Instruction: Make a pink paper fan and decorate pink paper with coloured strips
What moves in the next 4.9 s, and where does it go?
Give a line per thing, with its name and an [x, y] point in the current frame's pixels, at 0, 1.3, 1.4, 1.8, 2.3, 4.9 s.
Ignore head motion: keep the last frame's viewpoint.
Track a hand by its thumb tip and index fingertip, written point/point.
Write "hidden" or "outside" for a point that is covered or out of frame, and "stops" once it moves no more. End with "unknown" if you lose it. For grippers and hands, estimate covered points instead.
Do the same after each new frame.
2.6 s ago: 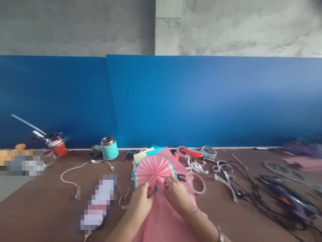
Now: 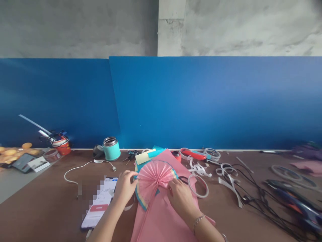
pink pleated paper fan: [155, 179] [154, 173] [153, 171] [144, 160] [146, 159] [160, 179]
left hand: [135, 180]/[138, 176] [149, 187]/[147, 186] [147, 188]/[146, 185] [140, 174]/[137, 175] [140, 171]/[137, 176] [161, 199]/[155, 186]
right hand: [175, 190]/[170, 192] [171, 186]/[169, 190] [171, 185]/[168, 190] [172, 183]/[173, 173] [157, 199]/[158, 209] unknown

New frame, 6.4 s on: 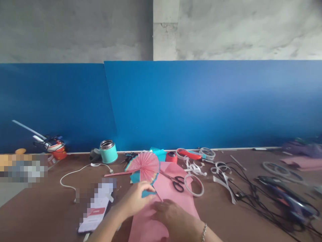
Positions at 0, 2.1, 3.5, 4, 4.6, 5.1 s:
pink pleated paper fan: [143, 167] [132, 160] stops
small pink paper sheet: [167, 185] [156, 182] [166, 168] stops
folded pink paper sheet: [148, 229] [148, 229] [161, 222] [163, 192] [165, 191] [163, 182]
left hand: [150, 193]/[154, 190] [133, 192]/[142, 192] [131, 210]/[143, 209] [135, 189]/[137, 180] [167, 181]/[162, 169] [155, 166]/[149, 172]
right hand: outside/[148, 219] [178, 182]/[174, 172] [195, 235]/[190, 233] [180, 179]/[178, 183] [179, 177]/[178, 179] [186, 170]/[183, 165]

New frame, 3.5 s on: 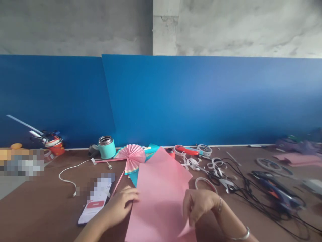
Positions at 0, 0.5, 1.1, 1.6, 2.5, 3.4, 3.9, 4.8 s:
folded pink paper sheet: [158, 212] [162, 186] [162, 185] [158, 177] [159, 179] [160, 180] [156, 183] [158, 185]
left hand: [130, 203]/[141, 202] [134, 183]/[135, 174] [164, 176]/[160, 165] [153, 161]/[147, 167] [150, 166]/[147, 175] [148, 165]/[146, 175] [147, 166]/[145, 174] [149, 167]/[148, 175]
right hand: [190, 225]/[185, 223] [177, 174]/[175, 177] [176, 172]/[175, 174] [184, 165]/[180, 160] [168, 166]/[164, 164] [169, 168]/[164, 166] [175, 161]/[172, 166] [177, 159]/[172, 167]

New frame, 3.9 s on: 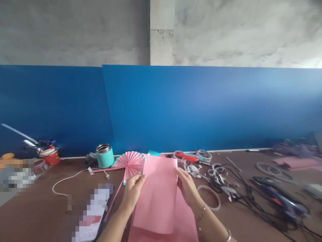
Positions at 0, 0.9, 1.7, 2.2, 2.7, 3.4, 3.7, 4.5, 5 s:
folded pink paper sheet: [157, 194] [158, 196] [154, 185] [151, 180] [146, 178] [146, 179] [147, 178] [153, 184] [157, 197]
left hand: [147, 175]/[144, 184] [149, 176]/[148, 185] [141, 172]/[142, 175] [136, 171]/[137, 171] [133, 170]/[135, 176] [131, 170]/[132, 174] [131, 170]/[133, 172] [139, 172]/[138, 181] [145, 175]/[144, 184]
right hand: [175, 169]/[173, 174] [178, 167]/[172, 176] [165, 179]/[167, 187] [164, 182]/[165, 189] [162, 189]/[166, 193] [162, 190]/[164, 198] [162, 180]/[166, 191] [166, 176]/[167, 187] [173, 170]/[174, 180]

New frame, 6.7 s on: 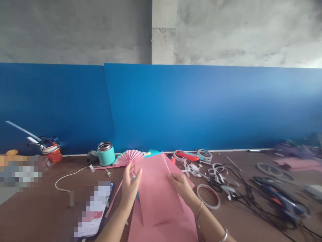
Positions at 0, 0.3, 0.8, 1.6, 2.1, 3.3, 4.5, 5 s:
folded pink paper sheet: [158, 189] [156, 202] [151, 202] [158, 176] [159, 186] [164, 200] [163, 195] [159, 189]
left hand: [140, 169]/[134, 164] [154, 178]/[158, 170] [150, 175]/[151, 182] [125, 143]/[126, 147] [145, 186]/[148, 182] [141, 179]/[149, 182] [144, 192]/[151, 187] [144, 193]/[151, 187]
right hand: [166, 176]/[173, 186] [163, 188]/[174, 193] [168, 188]/[176, 195] [171, 173]/[171, 181] [180, 165]/[181, 158] [170, 195]/[160, 195] [166, 224]/[154, 212] unknown

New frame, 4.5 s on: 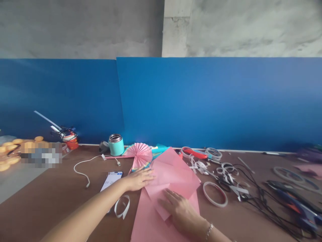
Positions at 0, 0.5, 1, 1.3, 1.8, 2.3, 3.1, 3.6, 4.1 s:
small pink paper sheet: [176, 168] [176, 168] [176, 168] [176, 168] [176, 168] [176, 168] [176, 168] [175, 160] [193, 161]
folded pink paper sheet: [169, 188] [165, 182] [163, 184] [161, 185] [163, 185] [160, 200] [161, 204] [159, 207] [160, 193]
pink paper half sheet: hidden hidden hidden hidden [189, 184] [187, 181] [187, 171] [181, 187] [202, 160]

